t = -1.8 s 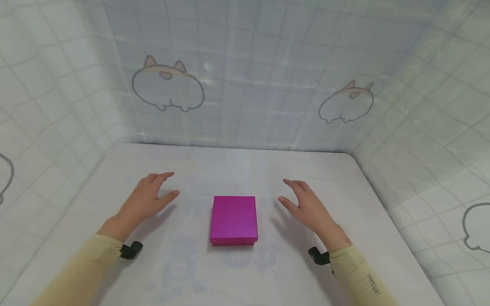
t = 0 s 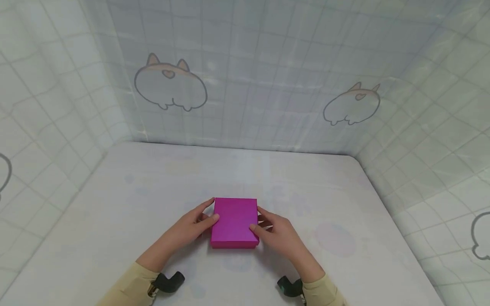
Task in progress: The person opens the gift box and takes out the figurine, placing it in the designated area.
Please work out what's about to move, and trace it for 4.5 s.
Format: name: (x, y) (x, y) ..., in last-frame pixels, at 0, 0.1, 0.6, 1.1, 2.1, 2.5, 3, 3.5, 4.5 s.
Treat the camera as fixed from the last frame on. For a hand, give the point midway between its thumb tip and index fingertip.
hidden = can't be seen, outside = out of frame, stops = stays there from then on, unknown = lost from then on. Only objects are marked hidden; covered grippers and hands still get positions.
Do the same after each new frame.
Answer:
magenta gift box lid: (235, 221) (235, 220) (235, 218) (234, 211) (181, 195) (168, 201) (151, 217) (140, 224) (138, 229)
left hand: (210, 210) (210, 211) (210, 210) (207, 203) (150, 206) (135, 217) (116, 234) (104, 243) (101, 253)
right hand: (246, 218) (246, 218) (246, 215) (246, 209) (196, 198) (181, 212) (162, 230) (149, 239) (144, 249)

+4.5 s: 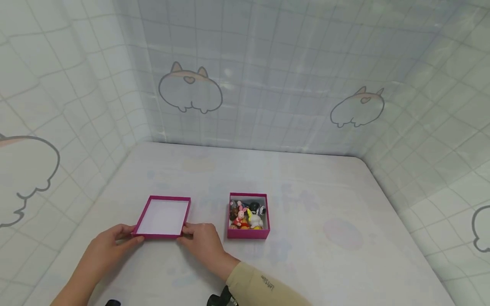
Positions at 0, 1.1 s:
left hand: (130, 238) (123, 228)

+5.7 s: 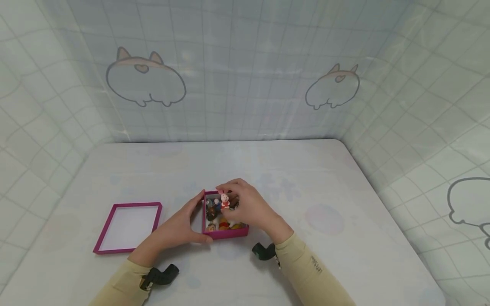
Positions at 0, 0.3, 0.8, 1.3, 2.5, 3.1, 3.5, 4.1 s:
pink piglet figurine: (225, 200) (233, 193) (250, 184) (263, 181) (265, 179) (263, 183) stops
right hand: (212, 202) (220, 195) (239, 187) (252, 182) (255, 182) (254, 184) (254, 183) (248, 174)

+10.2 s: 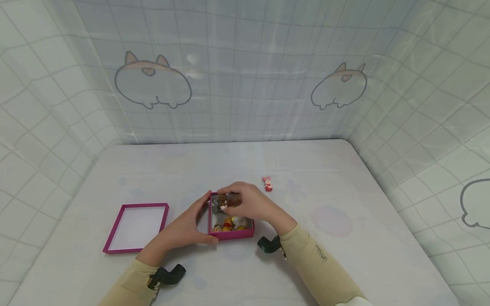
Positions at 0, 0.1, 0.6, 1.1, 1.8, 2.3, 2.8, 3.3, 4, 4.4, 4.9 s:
brown animal figurine: (222, 202) (223, 200) (233, 191) (243, 185) (273, 174) (286, 173) (294, 173) (292, 177) (287, 182) stops
right hand: (214, 204) (215, 202) (222, 193) (233, 186) (264, 175) (279, 173) (286, 172) (285, 176) (279, 182) stops

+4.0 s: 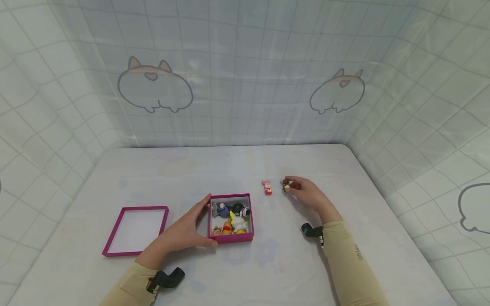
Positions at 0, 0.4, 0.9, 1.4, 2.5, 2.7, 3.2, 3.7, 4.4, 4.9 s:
right hand: (279, 185) (280, 184) (281, 183) (289, 180) (258, 184) (252, 188) (237, 197) (219, 204) (211, 209) (209, 211)

